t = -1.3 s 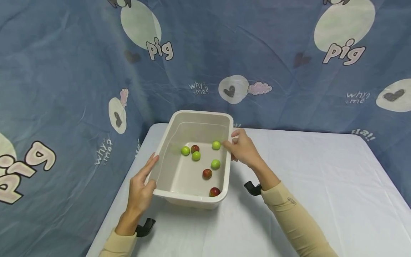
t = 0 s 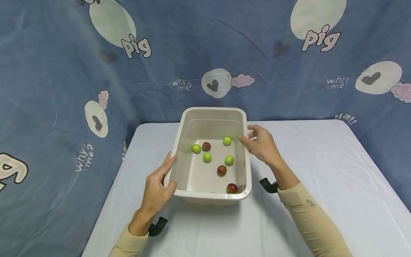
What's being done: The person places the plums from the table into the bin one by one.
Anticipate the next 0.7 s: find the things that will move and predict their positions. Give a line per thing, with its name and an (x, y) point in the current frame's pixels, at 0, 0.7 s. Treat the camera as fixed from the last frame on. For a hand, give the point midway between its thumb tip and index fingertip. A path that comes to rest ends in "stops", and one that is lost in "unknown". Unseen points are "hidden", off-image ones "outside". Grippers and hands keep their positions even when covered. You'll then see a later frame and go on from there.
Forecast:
light gray plastic bin: (212, 154) (233, 154)
left hand: (168, 169) (189, 167)
right hand: (237, 132) (257, 133)

